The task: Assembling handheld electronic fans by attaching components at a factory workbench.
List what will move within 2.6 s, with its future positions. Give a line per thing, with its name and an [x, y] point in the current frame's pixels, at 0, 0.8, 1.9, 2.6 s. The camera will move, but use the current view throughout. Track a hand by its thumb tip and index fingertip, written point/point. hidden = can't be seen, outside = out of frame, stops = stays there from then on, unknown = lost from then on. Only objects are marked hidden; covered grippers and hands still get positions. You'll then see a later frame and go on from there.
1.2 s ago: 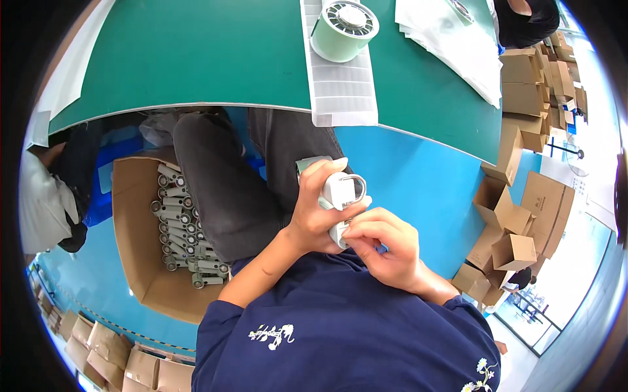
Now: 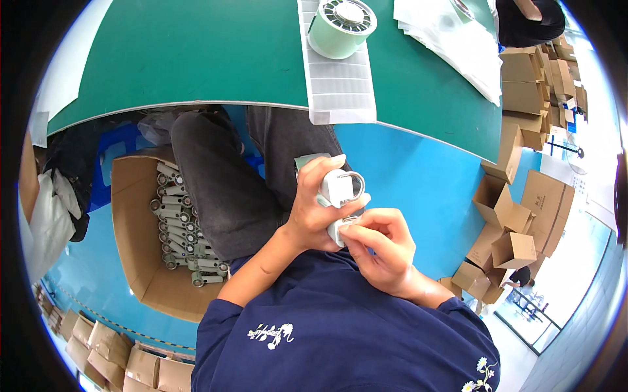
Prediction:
pair of mint-green handheld fans: [335, 194] [336, 192] outside outside
left hand: [358, 223]/[365, 196] [356, 218]/[364, 196] outside outside
right hand: [346, 235]/[345, 229] [339, 224]/[365, 181] [396, 100]/[400, 94] [400, 103]/[404, 98]

